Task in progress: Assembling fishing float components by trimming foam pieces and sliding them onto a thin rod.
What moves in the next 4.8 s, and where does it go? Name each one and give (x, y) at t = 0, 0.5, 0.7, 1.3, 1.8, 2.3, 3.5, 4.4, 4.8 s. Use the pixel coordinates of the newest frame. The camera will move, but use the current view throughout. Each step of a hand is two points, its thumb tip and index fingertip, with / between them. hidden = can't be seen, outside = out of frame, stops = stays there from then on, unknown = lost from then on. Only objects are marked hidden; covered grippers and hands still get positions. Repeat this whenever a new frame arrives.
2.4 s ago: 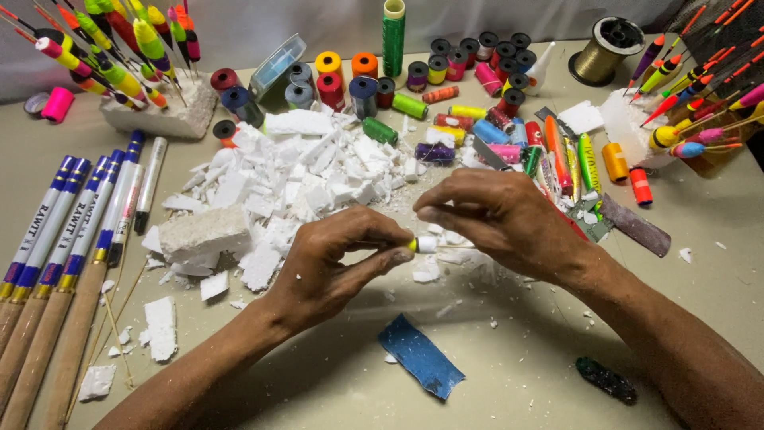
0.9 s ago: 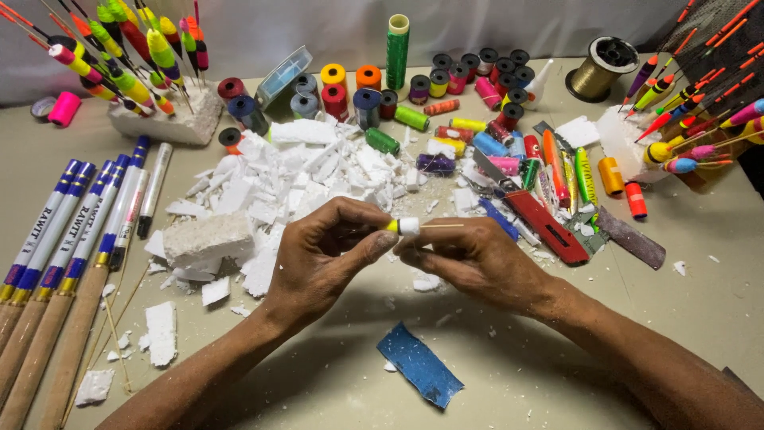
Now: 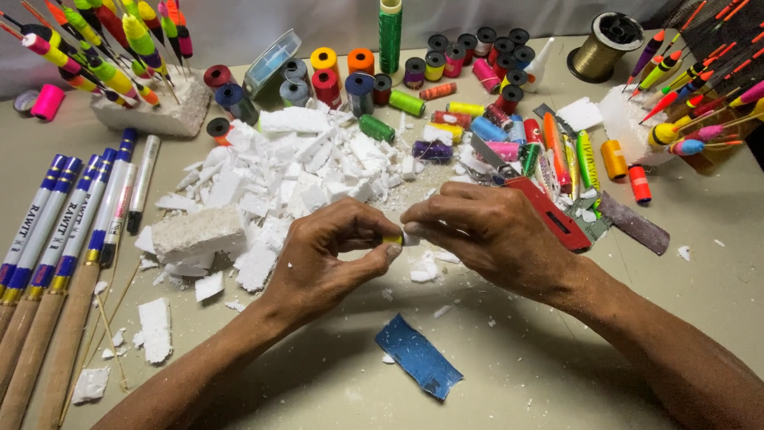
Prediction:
yellow and white foam float on thin rod: (403, 239) (408, 242) (407, 242) (389, 216) (407, 244) (406, 242) (394, 216) (394, 211) (404, 234)
left hand: (394, 248)/(398, 236) (398, 252)/(401, 238) (397, 250)/(398, 239) (380, 228)/(381, 211) (399, 257)/(400, 245) (399, 253)/(400, 238) (386, 228)/(385, 215) (380, 229)/(379, 209) (391, 249)/(396, 238)
right hand: (418, 233)/(406, 221) (412, 228)/(406, 222) (410, 227)/(397, 228) (401, 249)/(393, 250) (421, 228)/(408, 216) (418, 222)/(407, 213) (407, 252)/(406, 244) (398, 258)/(376, 249) (418, 235)/(411, 219)

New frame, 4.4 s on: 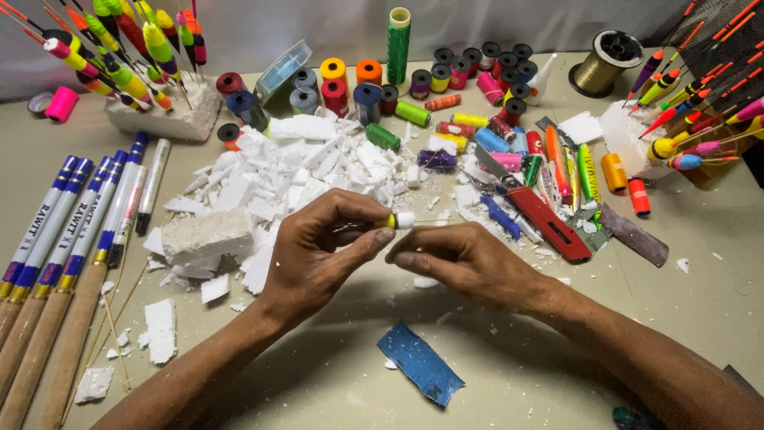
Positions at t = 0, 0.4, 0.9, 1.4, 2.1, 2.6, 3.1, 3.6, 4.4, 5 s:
yellow and white foam float on thin rod: (400, 220) (408, 242) (414, 250) (413, 239) (405, 239) (401, 234) (430, 268) (405, 234) (421, 258) (403, 230)
left hand: (386, 237)/(385, 218) (396, 257)/(401, 246) (392, 264)/(404, 252) (401, 254)/(404, 240) (398, 251)/(400, 238) (392, 245)/(394, 232) (412, 278)/(422, 264) (391, 250)/(391, 235) (407, 275)/(408, 261) (390, 243)/(397, 230)
right hand: (402, 266)/(380, 257) (423, 243)/(416, 228) (419, 230)/(408, 239) (428, 216)/(414, 219) (459, 197)/(447, 192) (441, 238)/(425, 251) (447, 194)/(437, 207) (406, 256)/(403, 264) (430, 233)/(420, 225) (404, 280)/(406, 284)

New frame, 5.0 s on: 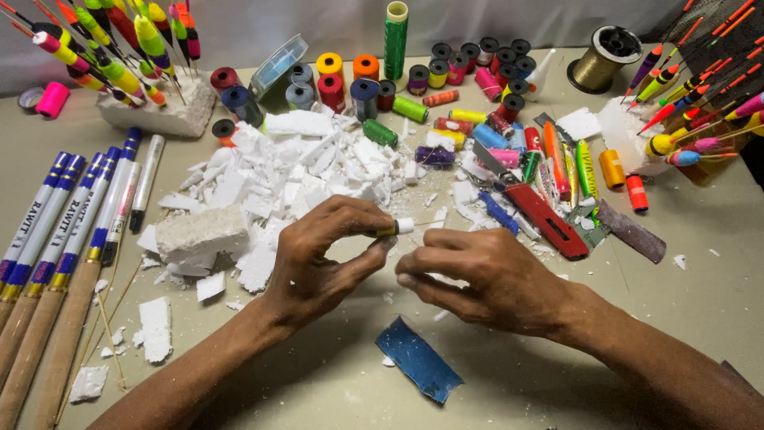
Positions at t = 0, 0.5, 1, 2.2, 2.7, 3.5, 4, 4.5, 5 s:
yellow and white foam float on thin rod: (400, 226) (412, 244) (400, 224) (404, 240) (390, 212) (386, 204) (353, 169) (359, 164) (370, 179)
red utility knife: (538, 214) (538, 214) (538, 214) (538, 214) (538, 214) (538, 214) (524, 194) (534, 190) (460, 245)
left hand: (387, 239)/(394, 226) (397, 257)/(401, 237) (389, 234)/(390, 217) (397, 249)/(397, 232) (379, 221)/(383, 203) (381, 212)/(398, 189) (349, 180)/(365, 149) (355, 178)/(378, 152) (372, 192)/(389, 173)
right hand: (401, 277)/(403, 280) (422, 216)/(409, 218) (416, 250)/(411, 250) (417, 232)/(407, 234) (411, 224)/(403, 228) (410, 222)/(411, 229) (519, 217)/(526, 184) (531, 212)/(540, 205) (469, 267)/(452, 228)

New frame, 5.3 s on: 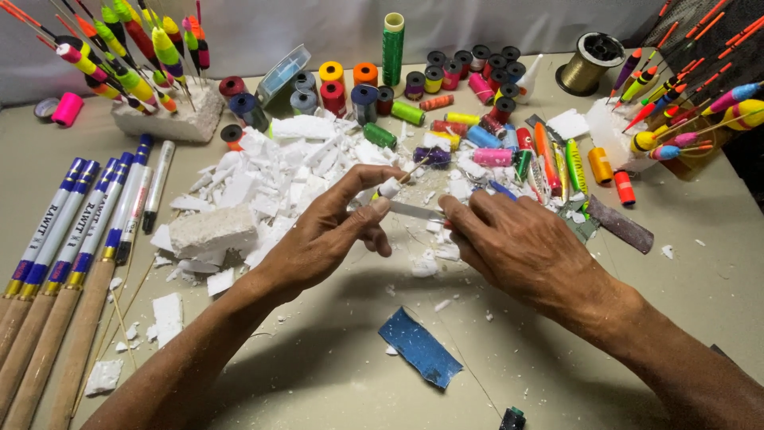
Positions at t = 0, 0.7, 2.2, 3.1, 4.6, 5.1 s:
yellow and white foam float on thin rod: (387, 189) (414, 213) (306, 146) (345, 211) (390, 190) (388, 184)
red utility knife: (449, 221) (473, 198) (558, 237) stops
left hand: (385, 205)/(405, 181) (409, 227)/(433, 209) (308, 163)/(320, 137) (342, 222)/(353, 194) (379, 194)/(402, 184) (374, 189)/(400, 179)
right hand: (455, 229)/(448, 207) (476, 201)/(470, 174) (544, 304)/(553, 295) (481, 45)/(494, 27) (404, 200)/(398, 203) (403, 196)/(400, 196)

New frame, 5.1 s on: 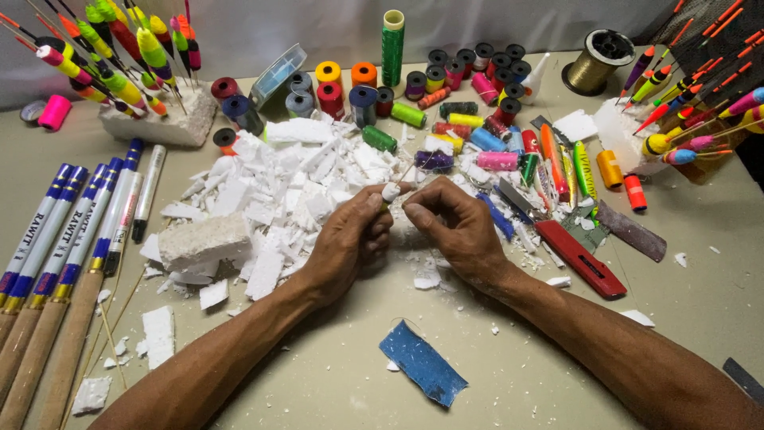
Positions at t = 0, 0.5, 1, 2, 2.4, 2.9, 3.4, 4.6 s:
yellow and white foam float on thin rod: (389, 193) (393, 195) (394, 204) (401, 212) (403, 214) (399, 211) (394, 209) (400, 213)
left hand: (374, 199)/(401, 187) (375, 199)/(395, 183) (394, 213)/(393, 198) (398, 217)/(405, 198) (399, 219)/(405, 199) (402, 221)/(400, 202) (396, 218)/(392, 200) (403, 224)/(397, 205)
right hand: (405, 207)/(402, 206) (406, 214)/(405, 211) (401, 223)/(401, 214) (407, 212)/(411, 205) (406, 212)/(410, 209) (416, 204)/(411, 201) (411, 209)/(407, 200) (408, 211)/(406, 208)

